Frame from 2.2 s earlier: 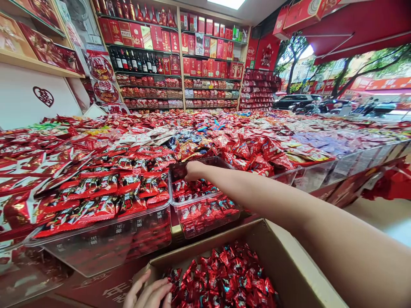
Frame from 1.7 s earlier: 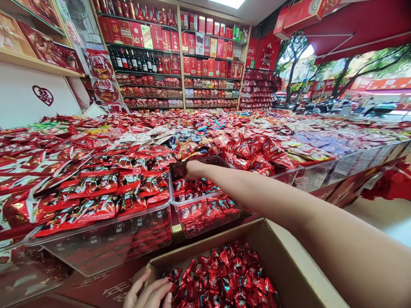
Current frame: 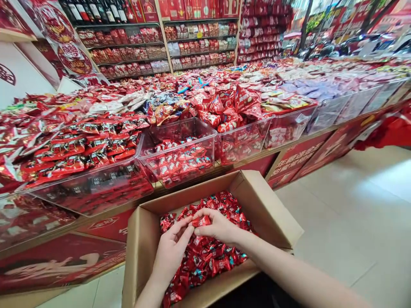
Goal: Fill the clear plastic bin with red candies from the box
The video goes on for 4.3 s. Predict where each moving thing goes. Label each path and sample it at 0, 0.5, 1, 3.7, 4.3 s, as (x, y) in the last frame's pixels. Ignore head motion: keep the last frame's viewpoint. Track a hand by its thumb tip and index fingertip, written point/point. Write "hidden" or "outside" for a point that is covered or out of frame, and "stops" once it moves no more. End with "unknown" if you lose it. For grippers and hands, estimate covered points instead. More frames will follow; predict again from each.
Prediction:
red wrapped candy: (201, 222) (194, 229) (188, 232) hidden hidden
left hand: (192, 227)/(192, 217) (188, 228)/(192, 225) (192, 234)/(191, 225) (206, 245)/(203, 232) (195, 233)/(195, 231)
right hand: (196, 234)/(194, 221) (198, 226)/(201, 232) (205, 241)/(189, 228) (212, 243)/(210, 243) (198, 237)/(201, 228)

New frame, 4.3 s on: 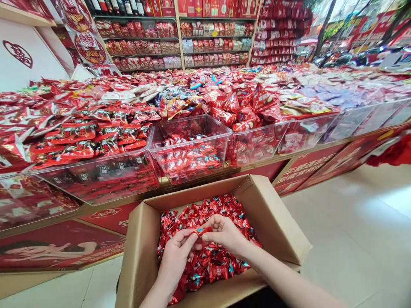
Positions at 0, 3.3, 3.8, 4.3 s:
red wrapped candy: hidden hidden (200, 222) (193, 230)
right hand: (202, 238)/(205, 229) (219, 244)/(215, 243) (204, 223)/(205, 222) (198, 231)/(198, 225)

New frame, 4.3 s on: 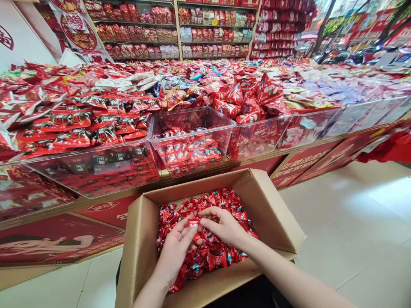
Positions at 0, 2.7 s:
left hand: (196, 227)/(195, 217) (191, 233)/(193, 227)
right hand: (199, 224)/(199, 218) (167, 116)/(165, 119)

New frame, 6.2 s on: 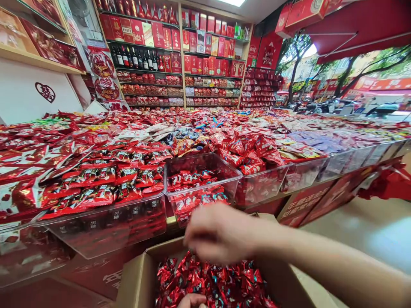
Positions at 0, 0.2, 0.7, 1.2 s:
right hand: (196, 241)/(190, 245) outside/(206, 305) outside (221, 305)/(221, 288)

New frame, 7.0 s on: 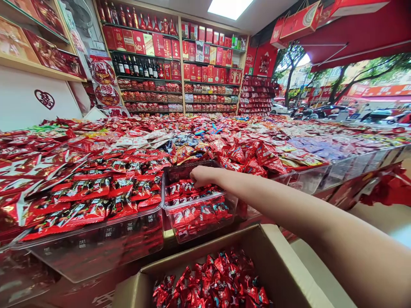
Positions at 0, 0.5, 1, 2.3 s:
right hand: (196, 187)/(195, 184) (203, 298)/(203, 289) unknown

